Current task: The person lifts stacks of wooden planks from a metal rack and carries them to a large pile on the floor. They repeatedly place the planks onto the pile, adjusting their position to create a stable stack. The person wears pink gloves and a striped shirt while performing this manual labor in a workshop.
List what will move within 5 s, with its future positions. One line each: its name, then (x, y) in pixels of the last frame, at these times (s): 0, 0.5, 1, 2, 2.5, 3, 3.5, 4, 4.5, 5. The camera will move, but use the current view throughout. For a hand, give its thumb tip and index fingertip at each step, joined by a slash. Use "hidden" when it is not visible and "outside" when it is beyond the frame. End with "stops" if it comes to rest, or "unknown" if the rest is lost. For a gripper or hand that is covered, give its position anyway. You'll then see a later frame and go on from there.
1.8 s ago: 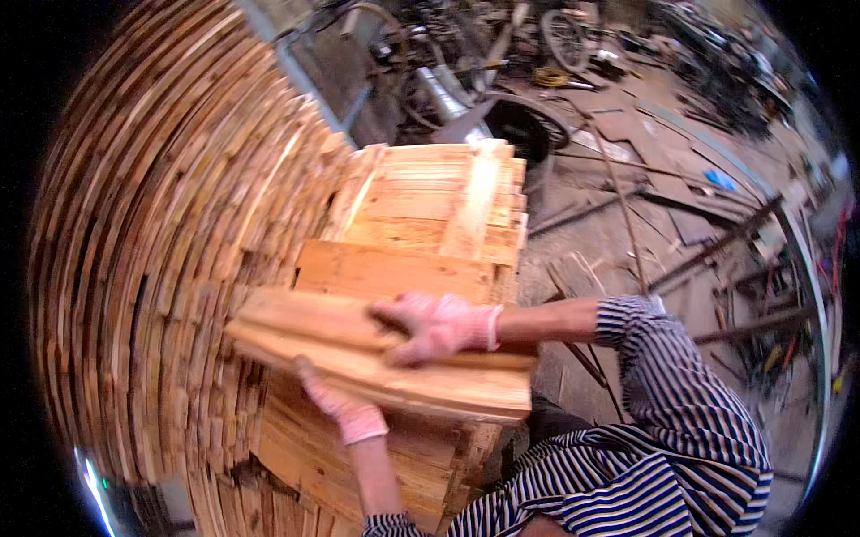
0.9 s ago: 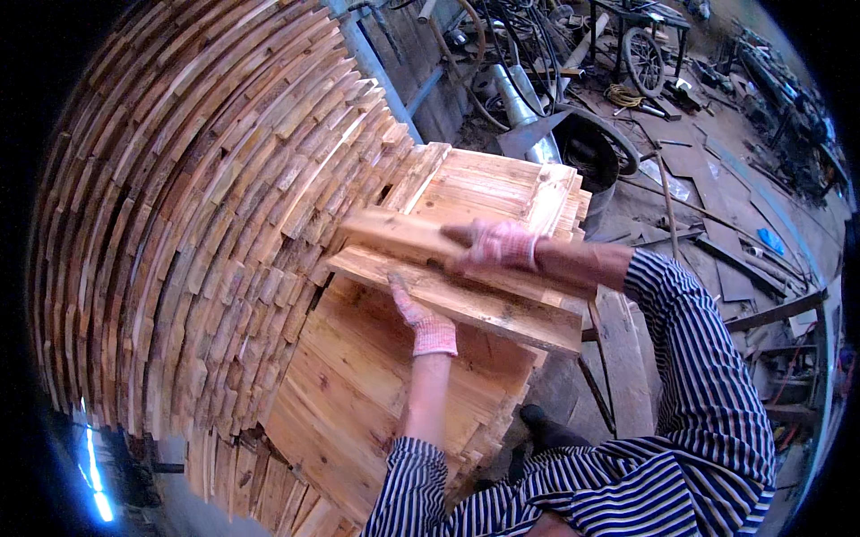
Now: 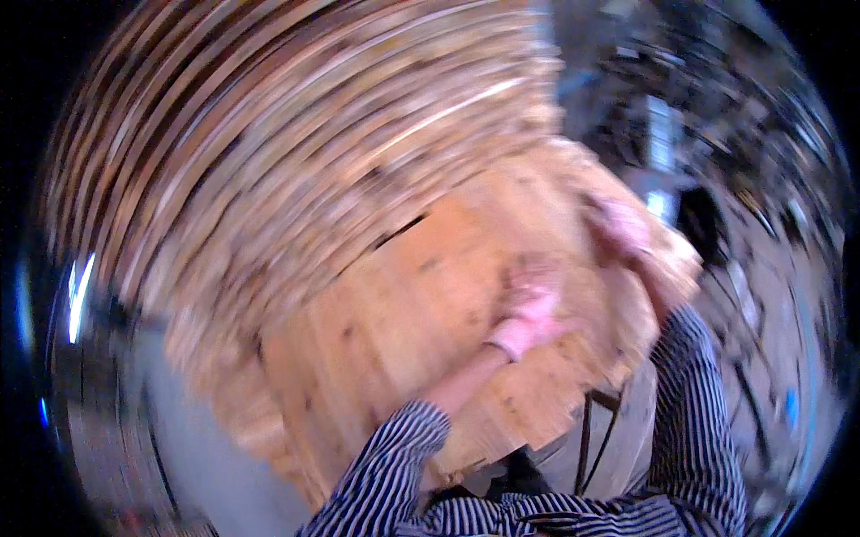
bundle of knotty planks: hidden (338, 491) (338, 491) (352, 497) (330, 491) (252, 452) (165, 417) (237, 332) (502, 373) (542, 327)
pale smooth wooden plank: hidden hidden hidden hidden hidden hidden hidden hidden (572, 303) (621, 206)
left hand: (582, 324)/(554, 261) (390, 317)/(388, 277) (323, 491)/(329, 500) (351, 499)/(358, 496) (331, 500)/(339, 494) (273, 478)/(267, 458) (163, 446)/(154, 422) (215, 342)/(239, 315) (417, 326)/(465, 290) (479, 285)/(501, 270)
right hand: (590, 213)/(589, 197) (598, 202)/(618, 185) (321, 362)/(290, 354) (376, 479)/(382, 473) (337, 482)/(351, 468) (238, 432)/(246, 406) (196, 454)/(147, 390) (223, 399)/(243, 285) (528, 291)/(545, 245) (591, 181)/(593, 174)

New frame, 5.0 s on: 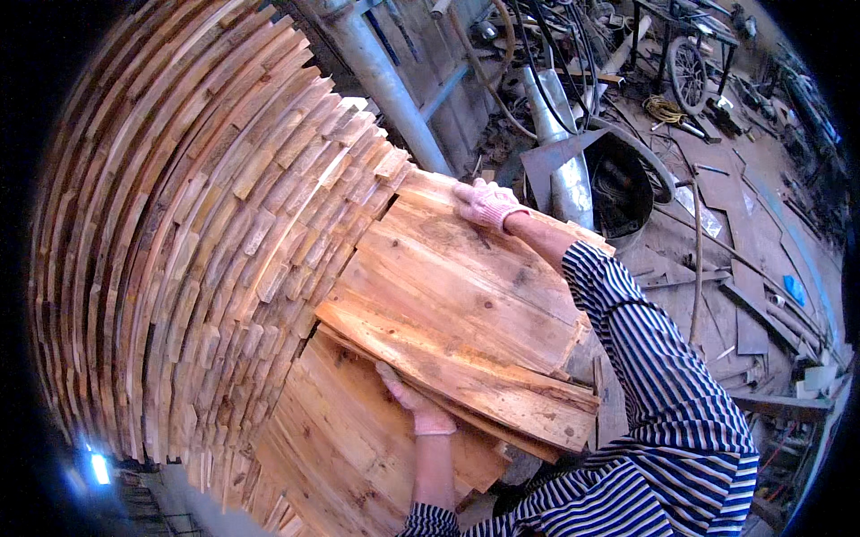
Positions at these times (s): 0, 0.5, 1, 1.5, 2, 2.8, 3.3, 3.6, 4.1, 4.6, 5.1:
bundle of knotty planks: (457, 376) (474, 363) (352, 389) (357, 445) (394, 489) (369, 513) (398, 492) stops
narrow pale wooden plank: hidden (530, 347) (555, 395) (534, 401) (505, 375) (447, 446) stops
narrow tan wooden plank: hidden hidden hidden hidden (342, 430) (298, 446) (299, 405) (301, 388) stops
left hand: (374, 370)/(400, 337) (421, 295)/(439, 278) (365, 425)/(331, 381) (370, 490)/(320, 449) (417, 515)/(371, 479) (421, 507)/(373, 475) outside outside (400, 518)/(412, 513) outside outside
right hand: (457, 207)/(460, 196) (466, 332)/(469, 266) (549, 349)/(602, 331) (542, 404)/(546, 329) (550, 347)/(489, 339) (333, 437)/(299, 427) (304, 410)/(285, 405) (297, 487)/(275, 468) (302, 489)/(279, 462) (303, 482)/(290, 457) (311, 489)/(287, 475)

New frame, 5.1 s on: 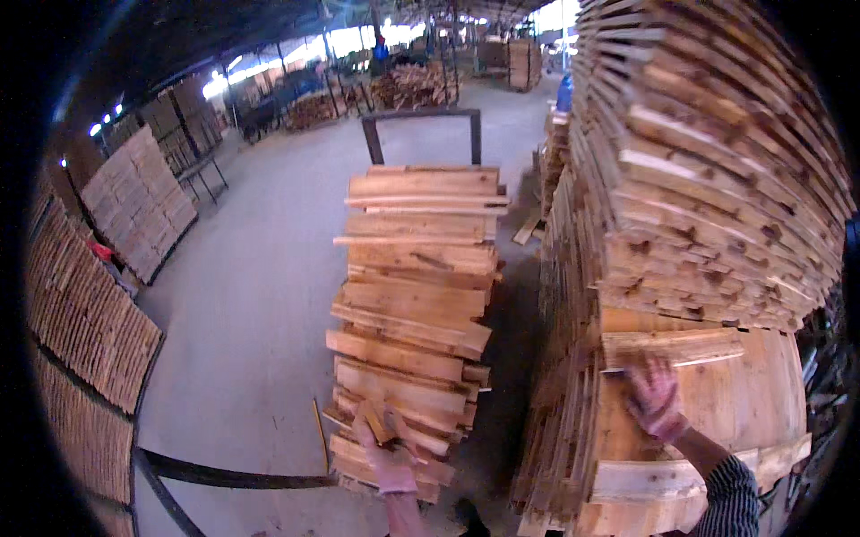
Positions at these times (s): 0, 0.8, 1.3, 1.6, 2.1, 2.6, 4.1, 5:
brown pale-edged wooden plank: hidden (610, 352) (744, 385) (730, 393) (734, 361) (747, 359) (748, 340) (748, 340)
reddish brown wooden plank: (380, 427) (621, 392) (701, 360) (688, 356) (671, 343) (656, 332) stops
bunch of orange-grained planks: hidden hidden hidden hidden hidden hidden (422, 450) (388, 440)
bunch of wide pale planks: hidden hidden hidden hidden hidden hidden (441, 417) (394, 413)
left hand: (362, 421)/(373, 405) (683, 353)/(663, 320) (701, 424)/(698, 358) (663, 447)/(675, 395) (648, 363)/(652, 318) (673, 465)/(683, 410) (483, 428)/(455, 425) (410, 449)/(405, 464)
right hand: (627, 404)/(631, 369) (737, 447)/(706, 334) (776, 411)/(775, 372) (762, 411)/(752, 371) (762, 375)/(753, 342) (764, 369)/(770, 337) (776, 440)/(784, 421) (441, 448)/(442, 427)

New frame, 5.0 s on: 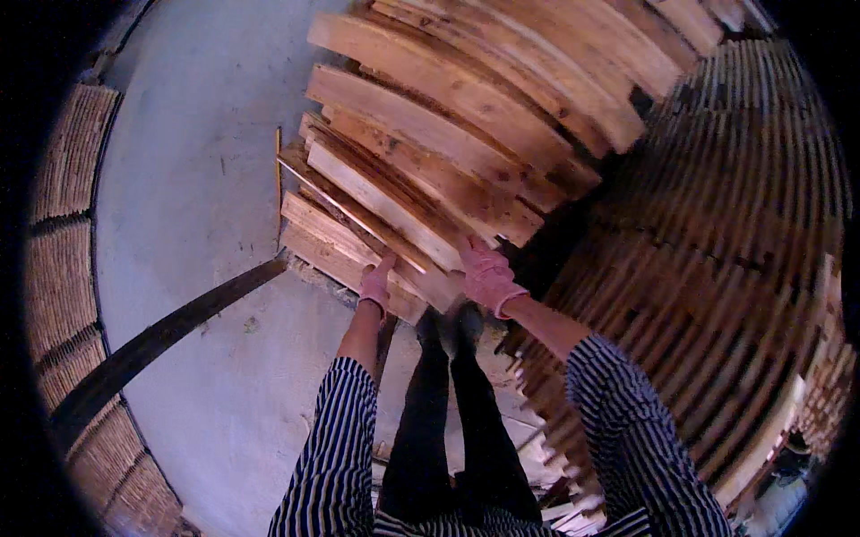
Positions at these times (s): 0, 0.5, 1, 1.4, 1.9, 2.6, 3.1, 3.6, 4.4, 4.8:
bunch of orange-grained planks: (363, 226) (316, 253) (369, 283) (476, 357) hidden hidden hidden (725, 522) (721, 508) (737, 486)
bunch of wide pale planks: (390, 201) (317, 218) (389, 234) (500, 319) hidden hidden hidden (740, 506) (732, 504) (740, 476)
left hand: (396, 252)/(381, 265) (358, 268)/(350, 268) (366, 277)/(379, 268) (455, 331)/(477, 310) outside/(683, 485) unknown
right hand: (452, 275)/(462, 235) (383, 281)/(399, 246) (440, 267)/(429, 258) (551, 327)/(543, 288) unknown

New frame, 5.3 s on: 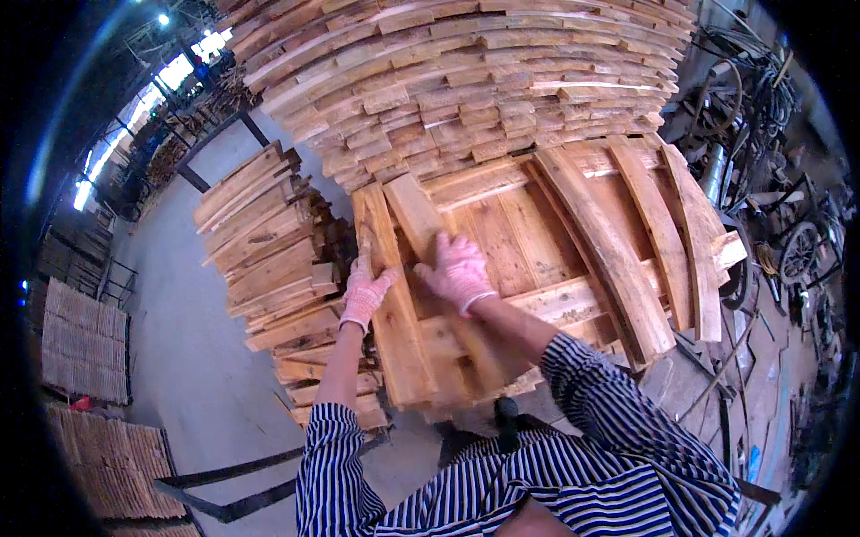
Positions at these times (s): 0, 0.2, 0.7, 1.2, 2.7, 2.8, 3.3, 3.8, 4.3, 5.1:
bunch of wide pale planks: (605, 252) (605, 252) (605, 252) (585, 238) hidden hidden hidden hidden hidden hidden
wide pale wooden plank: (454, 275) (430, 288) stops
brown streaked wooden plank: hidden hidden (511, 258) (478, 278) (478, 278) (478, 278) (478, 278) (478, 278) (478, 278) hidden
thin speckled wooden plank: (699, 239) (699, 239) (699, 239) (699, 239) (699, 239) (688, 239) (687, 250) (683, 223) (419, 246) (419, 246)
left hand: (400, 270)/(370, 236) (394, 276)/(364, 241) (399, 276)/(371, 244) (389, 279)/(365, 245) (377, 277)/(360, 243) (381, 278)/(364, 243) (387, 274)/(367, 243) (384, 250)/(376, 251) (381, 255)/(374, 260) (288, 369)/(295, 376)
right hand: (432, 266)/(456, 235) (452, 251)/(470, 218) (478, 239)/(494, 215) (552, 235)/(565, 208) (579, 197)/(592, 181) (628, 212)/(654, 199) (589, 242)/(606, 217) (626, 247)/(634, 217) (535, 227)/(548, 209) (567, 205)/(561, 173)

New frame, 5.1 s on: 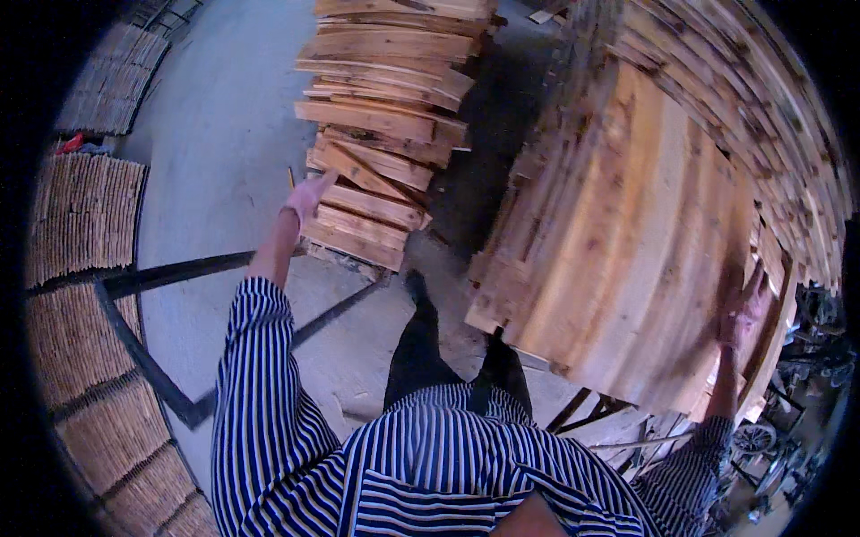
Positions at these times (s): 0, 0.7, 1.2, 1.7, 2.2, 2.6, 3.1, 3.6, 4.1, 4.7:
bundle of thick reddish planks: (365, 181) (365, 181) (368, 190) (353, 209) (343, 239) (349, 229) (366, 209) (377, 35) hidden (686, 309)
left hand: (343, 170)/(342, 178) (384, 212)/(385, 217) (389, 218)/(379, 218) (350, 225)/(368, 223) (354, 254)/(352, 253) (350, 244)/(355, 242) (358, 221)/(372, 223) (356, 57)/(393, 52) (679, 190)/(709, 114) (672, 202)/(673, 184)
right hand: (740, 282)/(762, 262) (416, 193)/(425, 181) (403, 210)/(416, 196) (375, 249)/(374, 234) (379, 243)/(392, 225) (372, 249)/(382, 228) (377, 231)/(389, 208) (408, 115)/(438, 30) (685, 215)/(815, 187) (714, 345)/(745, 293)

